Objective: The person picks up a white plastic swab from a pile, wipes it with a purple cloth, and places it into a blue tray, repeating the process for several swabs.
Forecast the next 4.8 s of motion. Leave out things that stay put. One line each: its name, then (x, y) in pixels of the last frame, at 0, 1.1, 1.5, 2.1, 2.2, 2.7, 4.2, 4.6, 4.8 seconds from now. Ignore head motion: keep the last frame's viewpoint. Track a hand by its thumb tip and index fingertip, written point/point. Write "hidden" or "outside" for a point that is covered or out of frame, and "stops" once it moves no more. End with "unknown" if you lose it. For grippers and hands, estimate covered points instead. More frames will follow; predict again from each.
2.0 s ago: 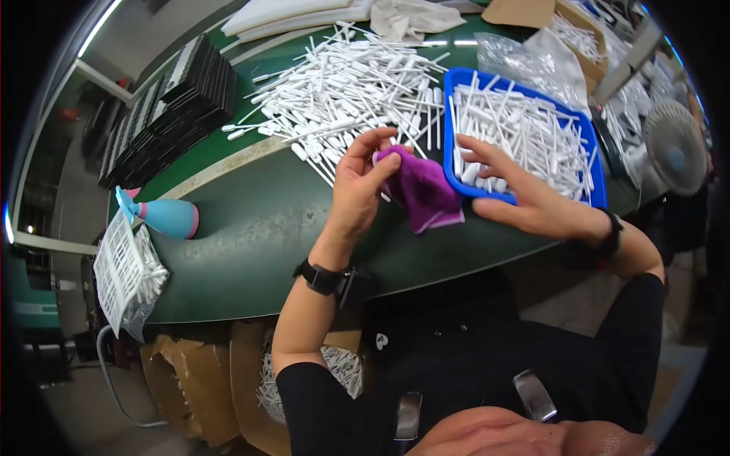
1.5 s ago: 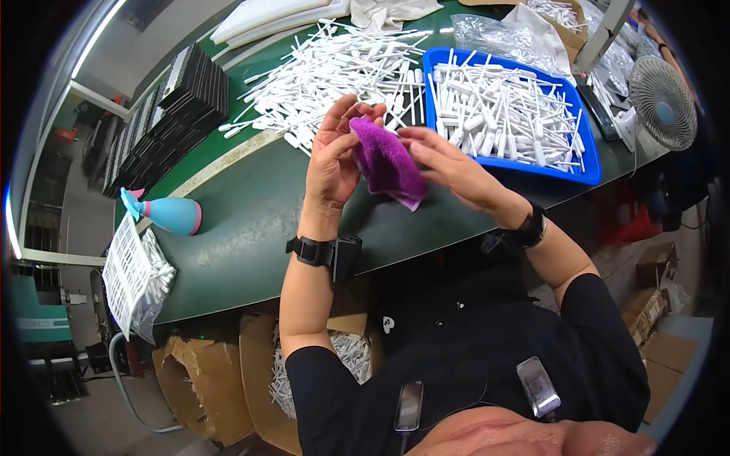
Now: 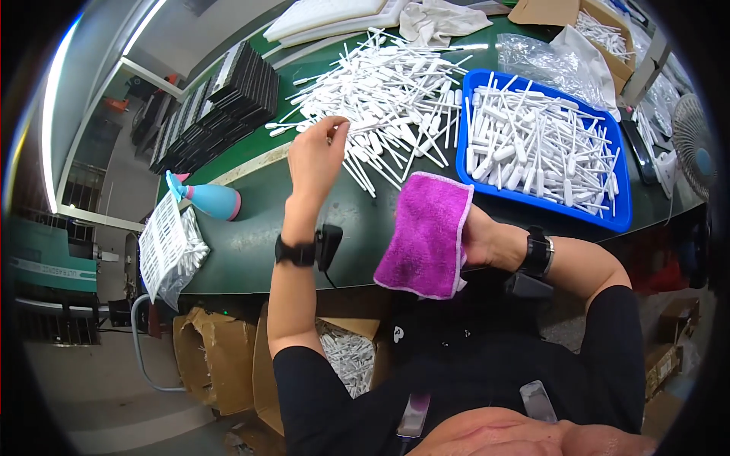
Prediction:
purple cloth: (427, 235) (398, 188) (404, 196) (416, 201) (416, 201) (414, 202) (427, 270) (573, 13) (521, 101)
white plastic swab: (356, 123) hidden hidden (354, 125) (353, 125) (350, 129) (345, 243) hidden hidden
left hand: (352, 133)/(348, 128) (312, 151)/(322, 148) (335, 154)/(339, 155) (334, 151)/(344, 144) (333, 151)/(343, 144) (330, 153)/(341, 146) (319, 227)/(330, 220) (362, 204)/(369, 208) (364, 211)/(370, 215)
right hand: (432, 188)/(406, 204) (412, 148)/(380, 166) (417, 158)/(391, 170) (430, 164)/(401, 173) (430, 164)/(400, 173) (429, 163)/(399, 174) (393, 234)/(402, 249) outside (530, 62)/(503, 63)

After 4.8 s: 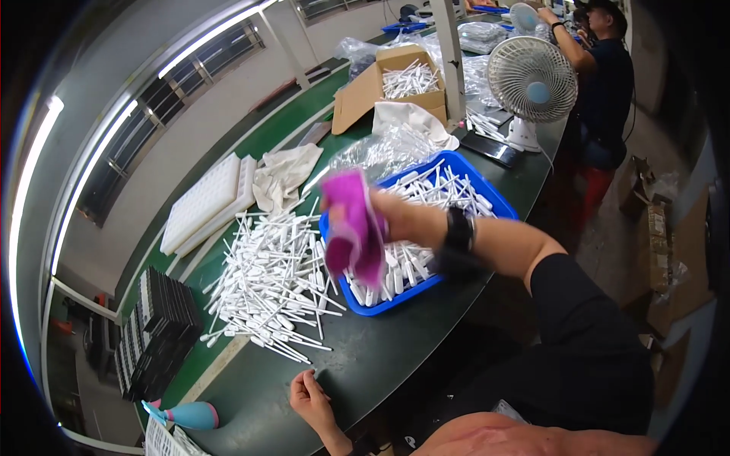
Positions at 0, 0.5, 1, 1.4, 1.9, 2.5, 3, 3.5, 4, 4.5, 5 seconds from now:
purple cloth: (352, 226) (350, 317) (370, 320) (366, 344) (355, 343) (355, 343) (354, 342) (354, 343) (331, 358) (362, 323) (342, 347)
white plastic swab: hidden (263, 354) (263, 354) (263, 354) (269, 365) (238, 354) (260, 341) (257, 343) (310, 364) (385, 384) (366, 363)
left hand: (306, 377)/(313, 376) (301, 373)/(304, 372) (369, 353)/(361, 339) (290, 368)/(289, 362) (263, 367)/(261, 355) (243, 354)/(245, 347) (260, 344)/(262, 331) (259, 345)/(260, 331) (340, 359)/(343, 357) (372, 380)/(384, 380) (381, 364)/(385, 370)
right hand: (340, 188)/(322, 206) (353, 292)/(333, 312) (377, 328)/(365, 332) (355, 308)/(341, 333) (337, 317)/(327, 341) unknown

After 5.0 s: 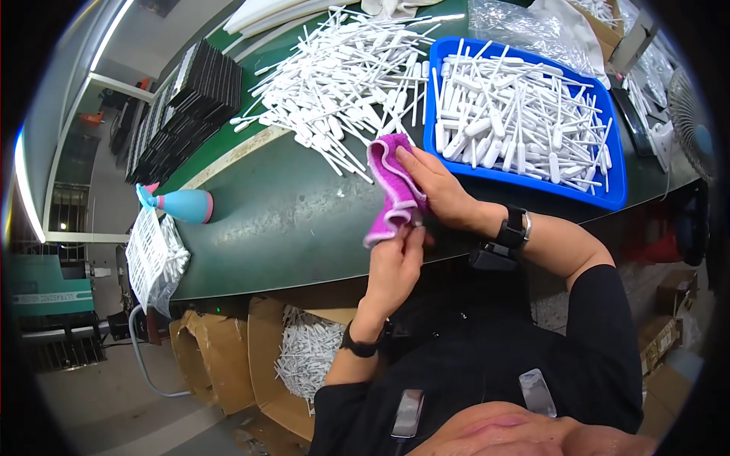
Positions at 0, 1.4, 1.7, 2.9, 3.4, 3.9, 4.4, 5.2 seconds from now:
purple cloth: (394, 188) (451, 264) (590, 154) (363, 185) (371, 197) (382, 205) (377, 207) (366, 196)
white plastic swab: (411, 222) (403, 196) hidden hidden hidden hidden hidden hidden
white plastic swab: hidden hidden hidden (319, 156) (337, 155) (353, 165) (345, 164) (318, 175)
left hand: (420, 231)/(418, 239) (343, 187)/(371, 204) (345, 191)/(363, 197) (298, 147)/(306, 145) (329, 149)/(330, 155) (347, 153)/(344, 160) (336, 150)/(337, 156) (290, 155)/(301, 154)
right hand: (400, 153)/(378, 157) (456, 230)/(449, 231) (594, 124)/(597, 129) (379, 142)/(353, 158) (361, 177)/(357, 177) (365, 170)/(359, 181) (362, 179)/(350, 187) (364, 163)/(348, 170)

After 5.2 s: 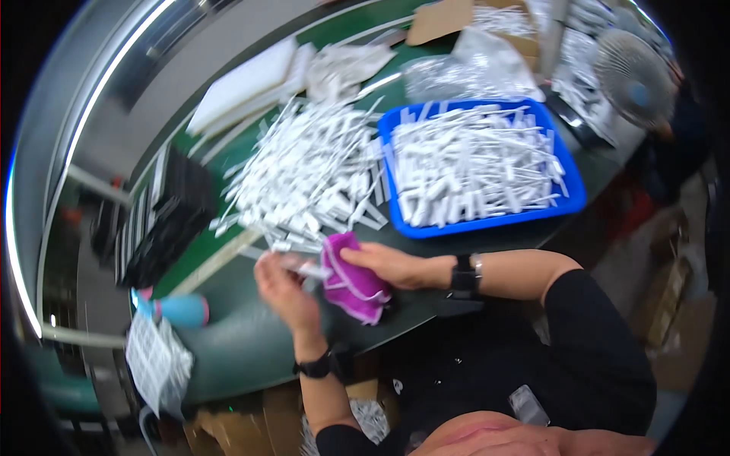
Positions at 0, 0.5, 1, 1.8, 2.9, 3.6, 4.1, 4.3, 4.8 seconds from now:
purple cloth: (354, 279) (357, 254) (363, 283) (366, 295) (363, 294) (371, 284) (370, 278) (362, 275) (373, 252)
white plastic swab: (306, 269) (372, 281) (347, 306) hidden hidden hidden hidden hidden hidden
white plastic swab: hidden hidden hidden hidden (290, 224) (315, 202) (304, 214) (296, 210) (326, 249)
left hand: (277, 255)/(287, 252) (377, 287)/(376, 286) (356, 335)/(363, 345) (270, 236)/(271, 231) (269, 244)/(272, 232) (310, 229)/(312, 220) (300, 232)/(297, 223) (296, 233)/(293, 222) (371, 276)/(360, 268)
right hand: (346, 250)/(332, 259) (357, 230)/(347, 246) (352, 234)/(344, 258) (350, 253)/(340, 277) (348, 250)/(337, 272) (358, 239)/(344, 253) (359, 236)/(345, 251) (362, 228)/(342, 245) (366, 223)/(350, 242)

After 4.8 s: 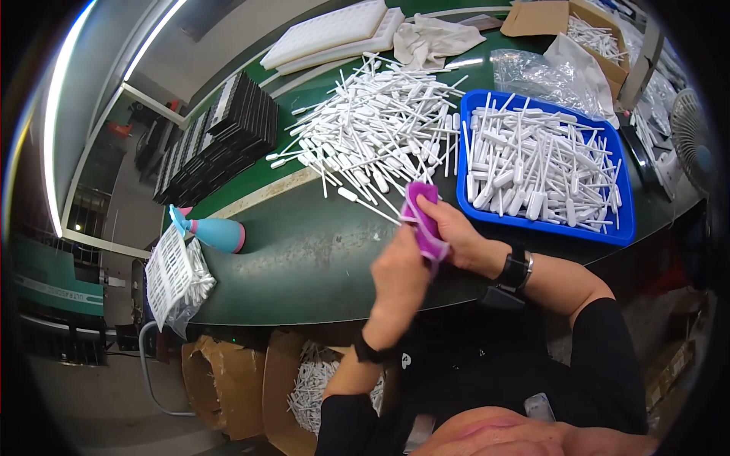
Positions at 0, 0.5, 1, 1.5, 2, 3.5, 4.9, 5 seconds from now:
purple cloth: (424, 221) (410, 215) (431, 215) (417, 215) (406, 240) (415, 269) (423, 231) (421, 231)
white plastic swab: (382, 204) (407, 256) (433, 288) (400, 248) (364, 206) hidden hidden hidden
left hand: (416, 243)/(408, 233) (404, 284)/(410, 291) (429, 292)/(436, 304) (421, 260)/(413, 261) (333, 193)/(352, 201) (430, 128)/(437, 123) (362, 184)/(373, 183) (361, 184)/(372, 183)
right hand: (426, 191)/(405, 206) (419, 187)/(398, 202) (422, 190)/(423, 217) (405, 208)/(404, 231) (394, 242)/(397, 261) (385, 252)/(393, 279) (415, 195)/(399, 220) (415, 195)/(399, 218)

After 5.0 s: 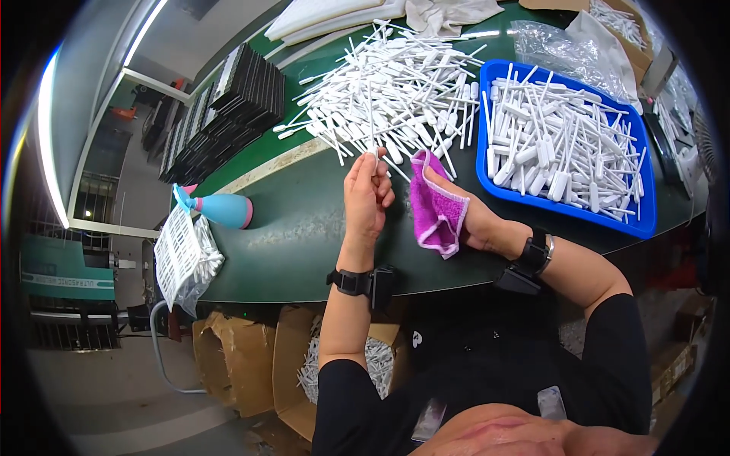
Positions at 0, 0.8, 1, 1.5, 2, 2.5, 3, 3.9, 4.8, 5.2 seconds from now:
purple cloth: (436, 206) (436, 187) (436, 195) (442, 187) (619, 15) (442, 239) (435, 248) (433, 245) (442, 193) (450, 209)
white plastic swab: (372, 128) (396, 175) (378, 167) (415, 192) hidden hidden hidden hidden hidden hidden
white plastic swab: (289, 127) (289, 127) (289, 127) (289, 127) (289, 127) (289, 127) (290, 127) (371, 138) (446, 235) (456, 268)
left hand: (371, 155)/(383, 154) (389, 184)/(403, 187) (371, 184)/(389, 185) (403, 196)/(414, 204) (410, 194)/(417, 199) (368, 181)/(367, 179) (285, 138)/(287, 133) (367, 161)/(381, 161) (440, 243)/(427, 236) (431, 251)/(445, 260)
right hand: (430, 167)/(412, 192) (443, 155)/(416, 167) (439, 157)/(410, 172) (427, 160)/(412, 166) unknown

